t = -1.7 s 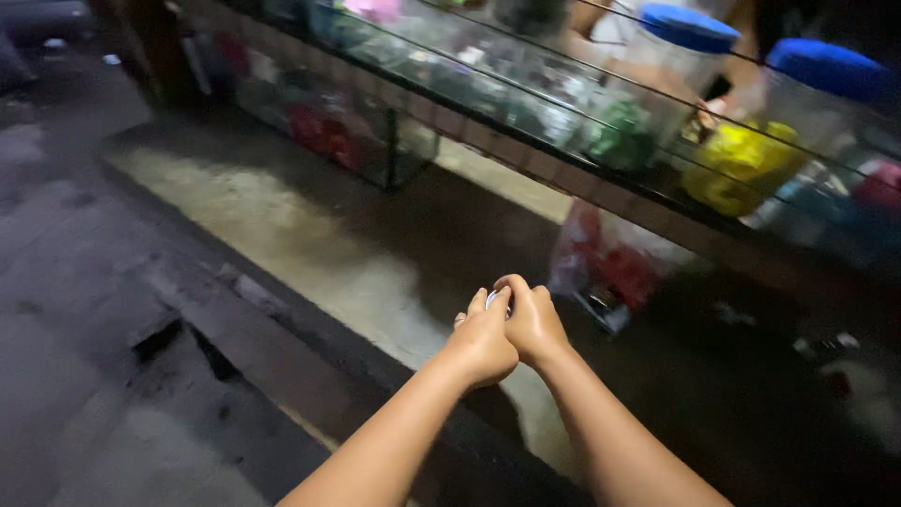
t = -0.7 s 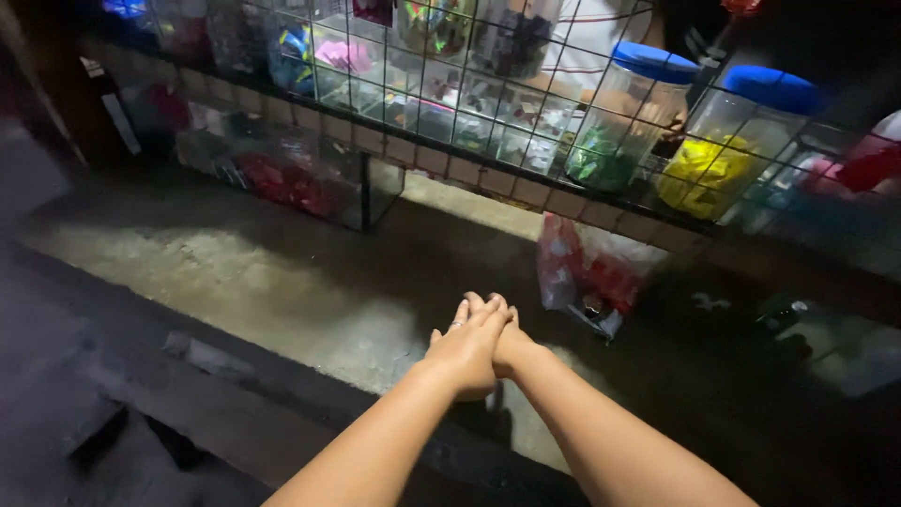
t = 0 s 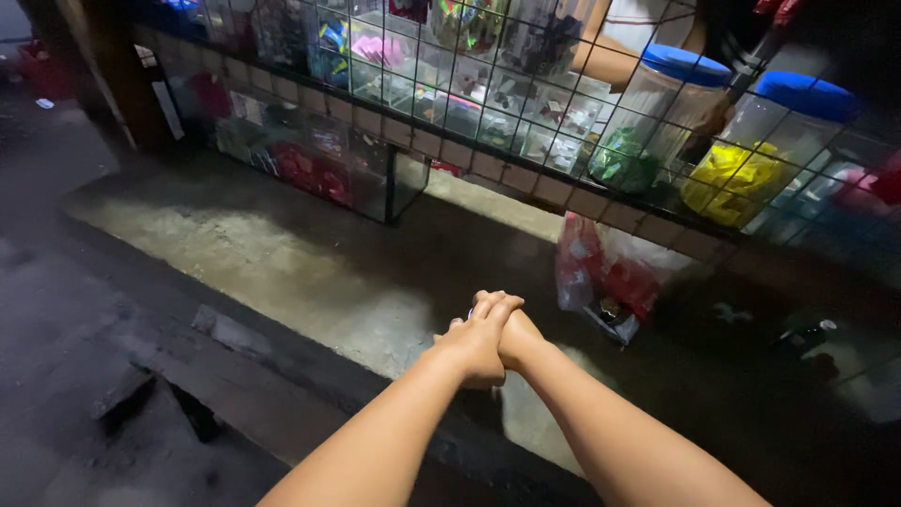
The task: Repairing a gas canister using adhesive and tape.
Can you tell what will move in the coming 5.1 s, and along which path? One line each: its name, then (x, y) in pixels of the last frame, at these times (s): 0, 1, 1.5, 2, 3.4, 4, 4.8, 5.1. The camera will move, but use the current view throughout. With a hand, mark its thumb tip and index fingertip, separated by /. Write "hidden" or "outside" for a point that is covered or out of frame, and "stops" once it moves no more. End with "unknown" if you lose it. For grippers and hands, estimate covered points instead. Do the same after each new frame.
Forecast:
butane gas canister: (493, 359) (490, 350) (491, 348) (489, 349) (490, 351) (458, 311) (404, 314) (408, 315)
left hand: (490, 375)/(520, 302) (497, 367)/(516, 288) (496, 368)/(516, 291) (497, 368)/(515, 290) (500, 372)/(516, 294) (474, 353)/(441, 279) (421, 333)/(387, 290) (425, 335)/(393, 293)
right hand: (464, 342)/(465, 327) (472, 330)/(468, 319) (469, 331)/(470, 315) (467, 328)/(472, 306) (471, 329)/(476, 306) (445, 319)/(455, 283) (459, 343)/(470, 302) (467, 349)/(461, 314)

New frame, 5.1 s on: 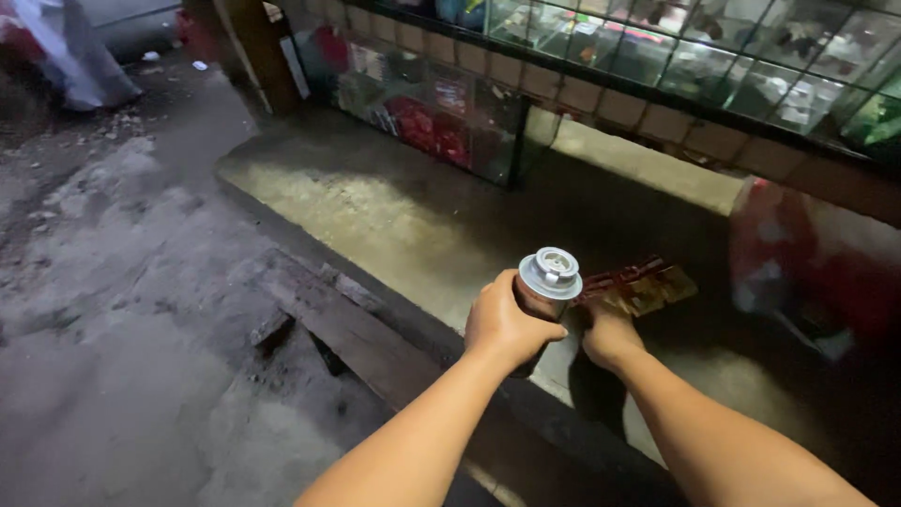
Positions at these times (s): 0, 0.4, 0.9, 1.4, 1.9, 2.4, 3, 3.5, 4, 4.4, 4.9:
butane gas canister: (541, 306) (530, 315) (521, 320) (521, 316) (510, 311) (528, 311) (465, 314) (349, 303) (54, 308) outside outside
yellow and orange sachets: (653, 293) (653, 293) (652, 311) (643, 320) (611, 322) (624, 324) (584, 274) (336, 227) outside outside outside
red Nescafe stick sachets: (619, 275) (619, 275) (619, 275) (619, 275) (619, 275) (619, 275) (509, 277) (166, 267) outside outside outside
left hand: (561, 333)/(524, 277) (554, 343)/(515, 290) (546, 344)/(504, 294) (547, 342)/(504, 292) (536, 334)/(495, 289) (553, 336)/(511, 286) (488, 329)/(448, 294) (370, 313)/(342, 271) (76, 314)/(56, 276) outside outside
right hand: (592, 332)/(588, 291) (581, 306)/(590, 280) (597, 326)/(593, 286) (584, 321)/(577, 275) (589, 319)/(617, 276) (581, 319)/(598, 313) (542, 305)/(546, 295) (366, 224)/(381, 228) (47, 203)/(61, 219) outside outside

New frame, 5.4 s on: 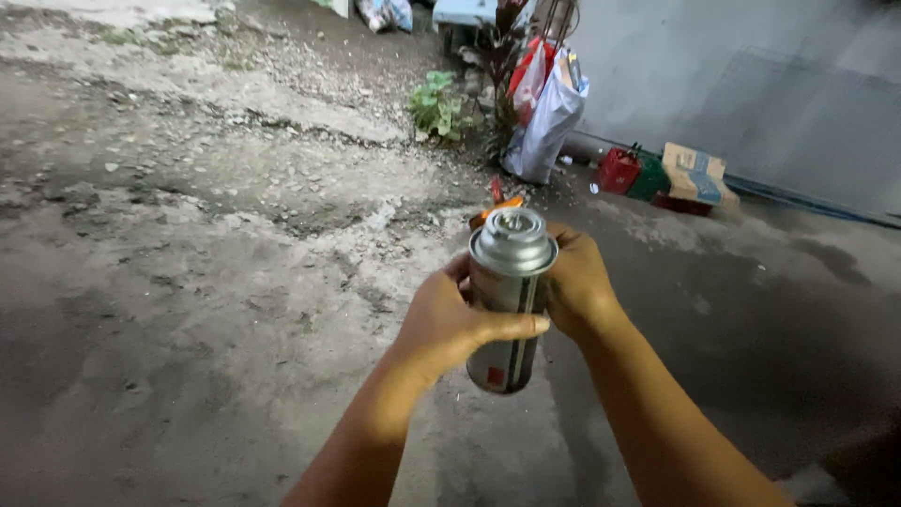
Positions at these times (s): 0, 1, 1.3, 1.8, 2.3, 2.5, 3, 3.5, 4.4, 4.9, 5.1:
butane gas canister: (507, 300) (564, 172) (608, 181) (677, 174) (741, 177) (753, 171) (788, 171) (868, 184) outside outside outside
yellow and orange sachets: (504, 207) (589, 136) (643, 158) hidden hidden hidden hidden hidden hidden hidden hidden
red Nescafe stick sachets: (496, 192) (604, 152) (618, 147) hidden hidden hidden hidden (828, 220) outside outside outside
left hand: (536, 325)/(514, 269) (572, 177)/(573, 162) (614, 185)/(618, 175) (682, 171)/(687, 170) (745, 174)/(750, 173) (759, 169)/(759, 168) (792, 170)/(792, 170) (864, 190)/(865, 191) outside outside outside
right hand: (510, 246)/(502, 238) (592, 148)/(574, 152) (637, 170)/(623, 175) (718, 164)/(702, 168) (773, 165)/(765, 163) (782, 166)/(775, 165) (763, 185)/(791, 182) (834, 204)/(856, 206) outside outside outside

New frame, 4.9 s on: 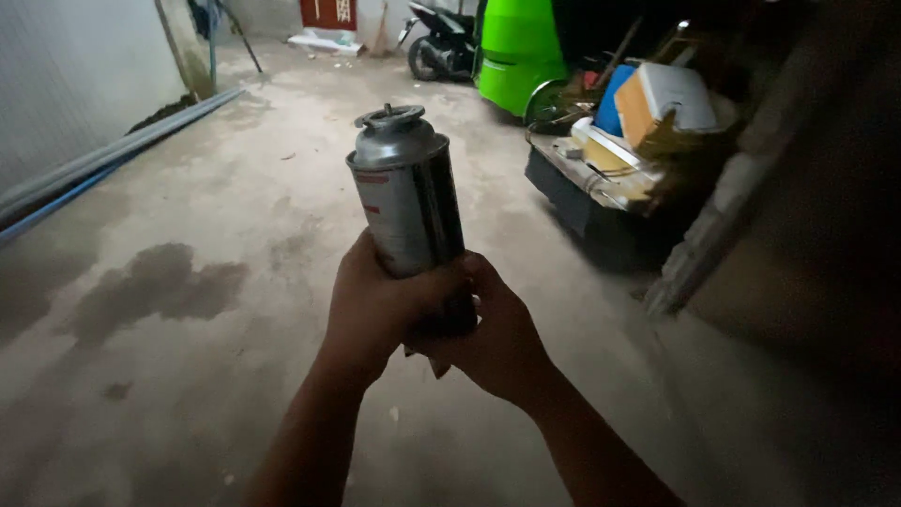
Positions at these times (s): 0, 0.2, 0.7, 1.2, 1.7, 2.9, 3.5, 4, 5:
butane gas canister: (414, 225) (412, 152) (430, 81) (448, 47) (442, 27) (412, 5) outside outside outside
yellow and orange sachets: hidden hidden (448, 76) (466, 48) (454, 27) hidden hidden (439, 7) (463, 13)
red Nescafe stick sachets: (439, 365) (446, 266) (454, 151) (458, 110) (451, 78) (411, 40) (416, 33) (418, 12) hidden
left hand: (453, 273)/(433, 244) (448, 182)/(424, 169) (449, 93)/(445, 88) (459, 56)/(458, 51) (453, 31)/(449, 30) (418, 8)/(416, 7) (423, 2)/(423, 2) outside outside
right hand: (414, 343)/(434, 280) (420, 245)/(435, 198) (459, 89)/(447, 95) (469, 58)/(458, 61) (456, 36)/(448, 36) (421, 7)/(418, 5) (428, 1)/(425, 1) (438, 17)/(433, 23) (455, 23)/(456, 21)

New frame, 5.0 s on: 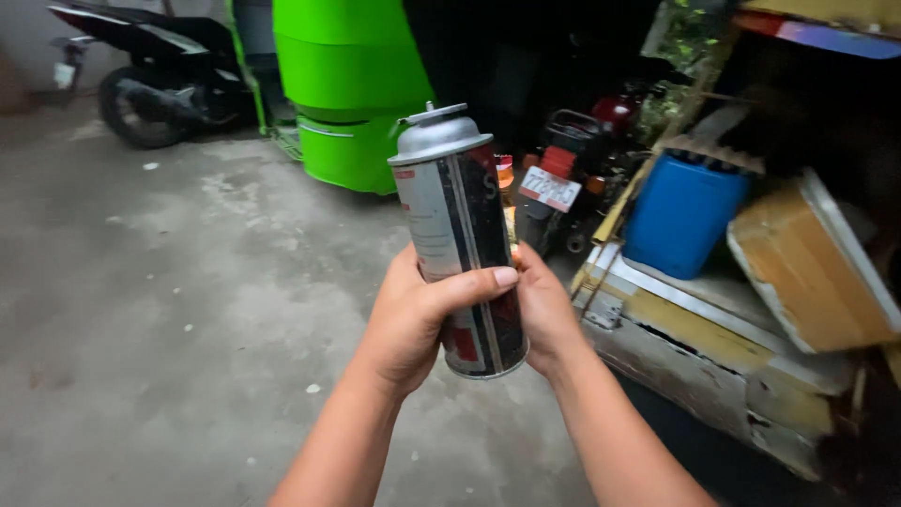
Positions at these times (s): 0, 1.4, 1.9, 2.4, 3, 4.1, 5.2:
butane gas canister: (460, 245) (240, 272) (55, 310) outside (81, 116) (124, 72) outside
yellow and orange sachets: (508, 214) (321, 217) (210, 269) (149, 211) (211, 146) (227, 91) (100, 107)
red Nescafe stick sachets: hidden hidden hidden hidden (230, 161) (264, 157) (123, 116)
left hand: (500, 273)/(496, 242) (287, 299)/(293, 247) (114, 331)/(128, 282) (21, 251)/(27, 218) (131, 128)/(121, 114) (148, 102)/(167, 80) outside/(11, 52)
right hand: (495, 262)/(480, 244) (333, 224)/(321, 228) (209, 258)/(205, 286) (181, 198)/(180, 216) (222, 122)/(214, 133) (232, 104)/(220, 109) (95, 85)/(98, 97)

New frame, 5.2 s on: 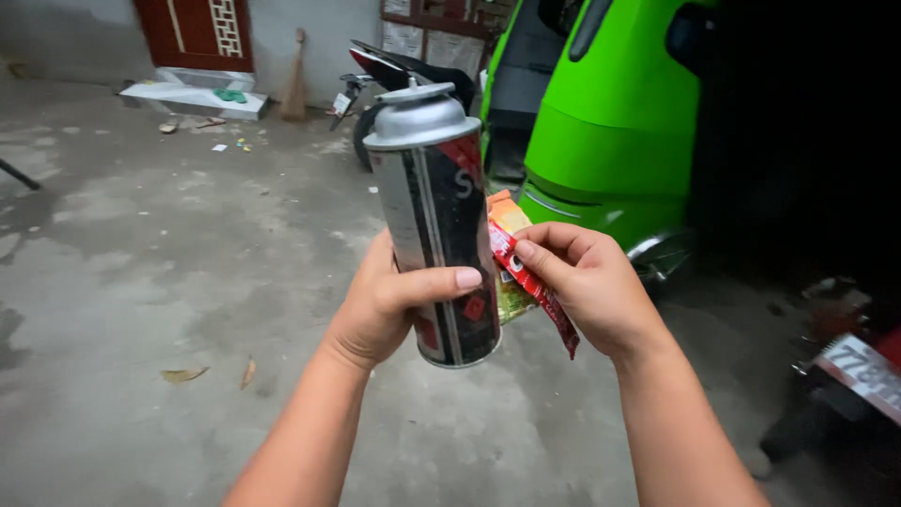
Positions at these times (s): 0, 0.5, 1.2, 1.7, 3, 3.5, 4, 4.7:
butane gas canister: (438, 230) (349, 188) (356, 88) (352, 72) (377, 28) (346, 11) outside outside
yellow and orange sachets: (510, 268) (414, 180) (430, 132) (400, 160) hidden hidden hidden hidden
red Nescafe stick sachets: (532, 286) (436, 266) (429, 148) (386, 84) (389, 36) (354, 11) hidden hidden
left hand: (476, 279)/(493, 228) (378, 216)/(383, 196) (381, 97)/(374, 93) (360, 68)/(366, 66) (387, 32)/(386, 31) (355, 14)/(353, 11) outside outside
right hand: (520, 245)/(507, 251) (408, 211)/(404, 215) (417, 162)/(423, 147) (399, 134)/(398, 146) (391, 44)/(384, 47) (358, 17)/(349, 18) outside outside

